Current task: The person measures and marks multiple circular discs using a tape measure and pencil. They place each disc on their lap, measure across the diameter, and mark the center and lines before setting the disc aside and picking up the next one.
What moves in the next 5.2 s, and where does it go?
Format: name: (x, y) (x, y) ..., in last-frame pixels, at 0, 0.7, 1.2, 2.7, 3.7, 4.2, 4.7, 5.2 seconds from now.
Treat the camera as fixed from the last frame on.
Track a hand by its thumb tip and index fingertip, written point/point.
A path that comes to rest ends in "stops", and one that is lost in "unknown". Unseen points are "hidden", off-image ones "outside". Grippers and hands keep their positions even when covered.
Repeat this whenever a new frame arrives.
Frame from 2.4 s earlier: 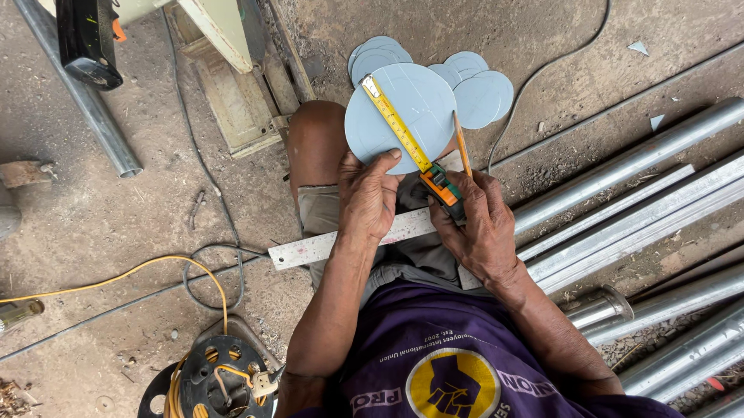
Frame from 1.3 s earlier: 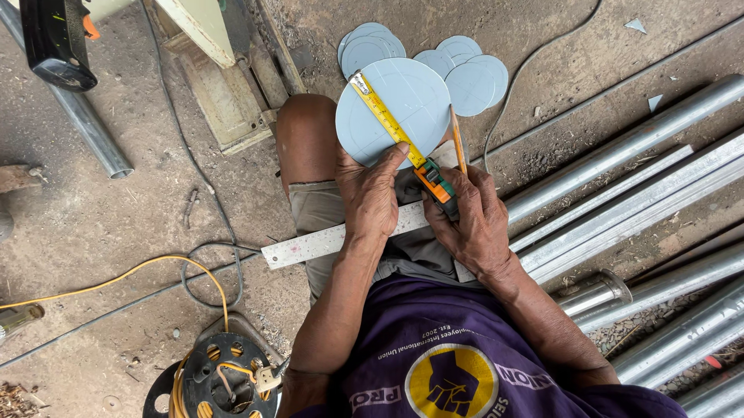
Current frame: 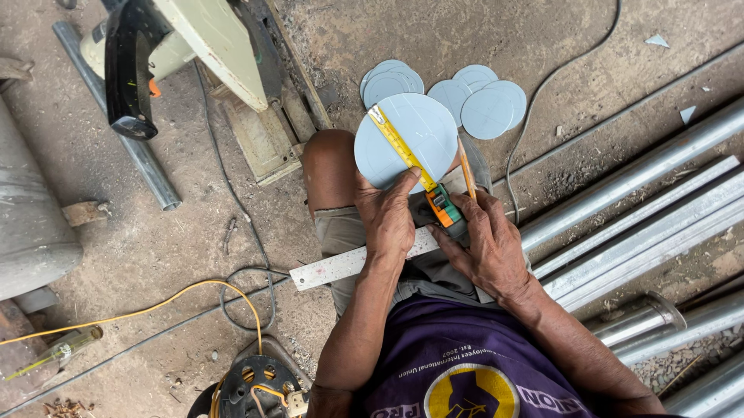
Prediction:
orange and green tape measure: (442, 206) (441, 211) (434, 222) (442, 229) stops
orange pencil: (466, 170) (472, 177) (476, 188) (408, 142) (469, 220) (449, 217) (411, 141) (467, 227)
light blue disc: (406, 143) (391, 152) (393, 164) (401, 157) (417, 161) stops
left hand: (416, 172)/(388, 152) (411, 178)/(384, 157) (410, 188)/(385, 167) (416, 189)/(387, 162) (420, 189)/(393, 164) stops
right hand: (433, 235)/(459, 191) (437, 251)/(463, 198) (453, 237)/(463, 200) (420, 179)/(415, 153) (455, 223)/(451, 207) (458, 232)/(451, 217) (426, 167)/(417, 150) (463, 218)/(450, 209)

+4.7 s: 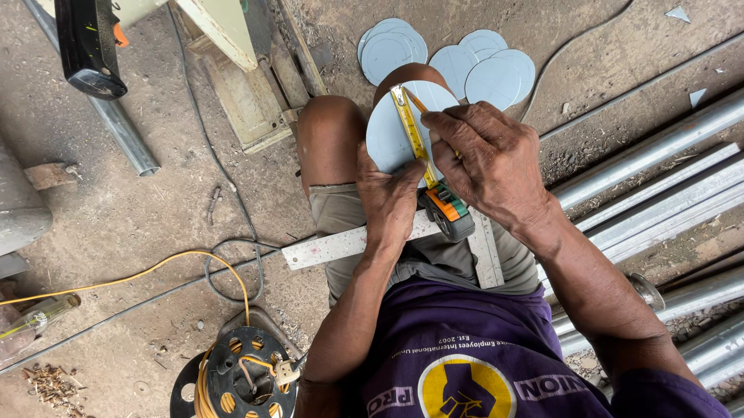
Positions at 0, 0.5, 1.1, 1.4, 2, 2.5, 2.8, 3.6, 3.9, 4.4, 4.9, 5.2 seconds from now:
orange and green tape measure: (445, 209) (442, 210) (442, 209) (463, 212) (457, 210) (429, 225) (425, 217) (435, 204) (433, 201) (447, 194) (440, 184) (444, 183)
orange pencil: (423, 110) (478, 208) (483, 162) (457, 103) (507, 121) (535, 131) (549, 137) (527, 158) (530, 149) (558, 100) (552, 74) (544, 71)
light blue disc: (412, 130) (416, 132) (382, 142) (398, 149) (458, 100) (493, 101) (490, 94) stops
left hand: (423, 164)/(398, 133) (422, 163)/(396, 138) (420, 159)/(387, 134) (429, 169)/(392, 139) (402, 163)/(401, 146) (371, 167)/(377, 160) (363, 160)/(366, 150) (385, 134)/(387, 128) (384, 126)/(386, 122) (394, 113)/(400, 112) (385, 106)/(389, 108) (388, 106)/(395, 109)
right hand: (437, 141)/(430, 121) (473, 198)/(460, 188) (445, 239)/(473, 177) (470, 149)/(468, 140) (526, 115)/(517, 109) (533, 100)/(526, 103) (536, 133)/(530, 138) (513, 163)/(514, 162) (523, 158)/(519, 151) (552, 85)/(534, 99) (526, 70)/(534, 76) (520, 70)/(543, 75)

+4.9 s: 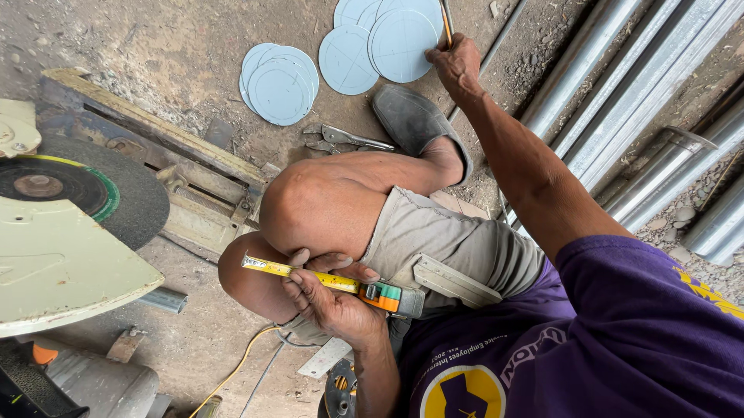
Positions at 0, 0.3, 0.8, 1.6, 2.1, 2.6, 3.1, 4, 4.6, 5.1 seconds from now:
orange and green tape measure: (391, 298) (394, 298) (393, 297) (397, 312) (402, 325) (403, 344) (397, 341) (395, 337) (400, 339) (399, 342)
orange pencil: (446, 26) (437, 24) (439, 29) (560, 43) (583, 151) (458, 205) (430, 214) (432, 203) (446, 202) (443, 201)
light blue disc: (405, 45) (405, 45) (401, 47) (435, 73) (427, 144) (384, 175) (372, 186) (355, 193) (366, 196) (362, 201)
left hand: (293, 273)/(301, 251) (295, 274)/(306, 249) (295, 271)/(306, 246) (306, 293)/(313, 265) (312, 298)/(320, 272) (345, 300)/(343, 286) (334, 302)/(333, 288) (329, 299)/(327, 286) (336, 306)/(331, 290) (332, 308)/(332, 296)
right hand: (417, 41)/(429, 38) (410, 44)/(439, 27) (405, 33)/(421, 35) (517, 69)/(524, 76) (510, 194)/(519, 189) (426, 243)/(431, 237) (411, 242)/(417, 240) (420, 234)/(401, 234) (424, 234)/(414, 230) (424, 235)/(411, 232)

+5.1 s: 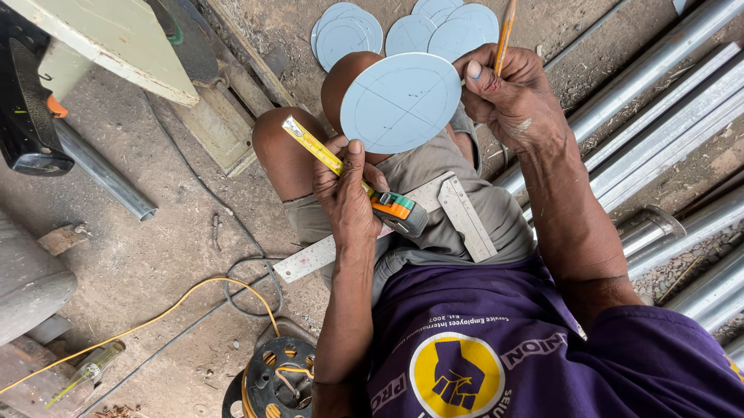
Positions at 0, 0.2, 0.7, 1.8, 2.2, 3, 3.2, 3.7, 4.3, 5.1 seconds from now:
orange and green tape measure: (398, 212) (399, 214) (395, 207) (354, 146) (348, 137) (342, 130) (344, 133) (357, 155) (377, 239) (419, 240)
orange pencil: (505, 37) (505, 39) (562, 15) (332, 15) (331, 5) (315, 16) (325, 10) (342, 30) (474, 25) (460, 276)
light blue disc: (401, 102) (405, 103) (473, 55) stops
light blue disc: (342, 43) (342, 43) (342, 43) (334, 25) (332, 34) (331, 43) (339, 42) (344, 46) (401, 87) (376, 146)
left hand: (355, 144)/(355, 143) (359, 143)/(355, 141) (343, 127)/(351, 118) (308, 103)/(331, 105) (307, 100)/(331, 103) (307, 97)/(331, 100) (308, 96)/(332, 100) (308, 102)/(334, 103) (291, 176)/(330, 159) (303, 210)/(339, 174)
right hand: (475, 72)/(460, 79) (472, 74)/(462, 77) (523, 23)/(517, 40) (328, 41)/outside (328, 29)/outside (321, 31)/(325, 3) (331, 17)/(335, 3) (345, 35)/(349, 32) (444, 72)/(455, 75) (438, 280)/(440, 206)

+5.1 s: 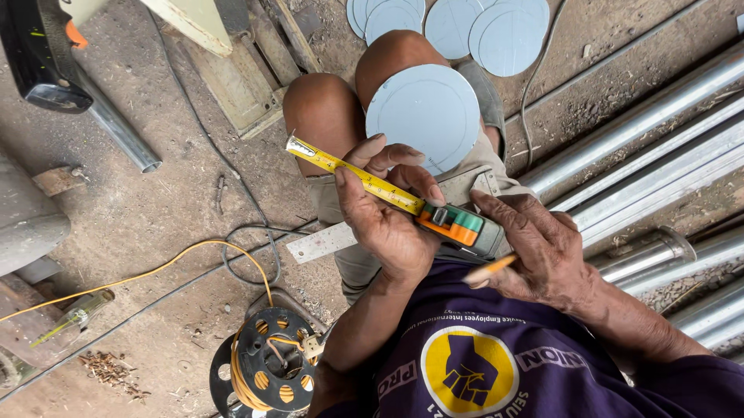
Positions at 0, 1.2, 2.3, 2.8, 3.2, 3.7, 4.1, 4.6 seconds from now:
orange and green tape measure: (456, 226) (466, 157) (468, 151) (461, 151) (461, 153) (464, 154) (465, 162) (460, 166)
orange pencil: (491, 269) (482, 192) (479, 185) (472, 187) (472, 188) (474, 190) (476, 197) (471, 203)
light blue disc: (422, 120) (389, 92) (389, 85) (387, 86) (387, 88) (391, 92) (397, 93) (399, 94)
left hand: (338, 178)/(381, 145) (362, 126)/(354, 102) (395, 130)/(387, 123) (402, 128)/(389, 113) (408, 129)/(395, 118) (416, 132)/(397, 118) (421, 132)/(400, 118) (419, 133)/(395, 114)
right hand: (466, 271)/(479, 194) (466, 194)/(495, 141) (468, 184)/(495, 136) (469, 190)/(487, 137) (468, 191)/(487, 142) (467, 192)/(490, 143) (468, 201)/(490, 152) (469, 208)/(483, 156)

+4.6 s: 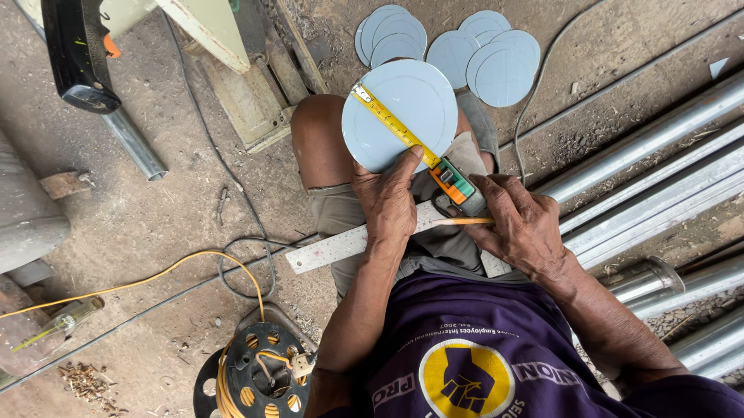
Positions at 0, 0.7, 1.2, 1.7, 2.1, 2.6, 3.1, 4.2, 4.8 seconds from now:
orange and green tape measure: (455, 185) (453, 183) (453, 190) (447, 186) (438, 179) (431, 174) (441, 193) (448, 191) (454, 185)
orange pencil: (465, 221) (465, 220) (494, 163) (480, 190) (445, 172) (419, 135) (403, 112) (397, 95) (462, 146)
left hand: (418, 152)/(395, 134) (413, 152)/(391, 136) (416, 154)/(386, 132) (413, 156)/(378, 132) (414, 157)/(378, 132) (415, 157)/(385, 138) (418, 155)/(384, 137) (418, 157)/(385, 134) (421, 148)/(383, 120)
right hand: (462, 226)/(476, 176) (464, 227)/(478, 176) (507, 189)/(516, 158) (466, 199)/(461, 170) (448, 201)/(439, 169) (427, 179)/(416, 147) (426, 158)/(410, 125) (419, 149)/(409, 113) (450, 214)/(468, 171)

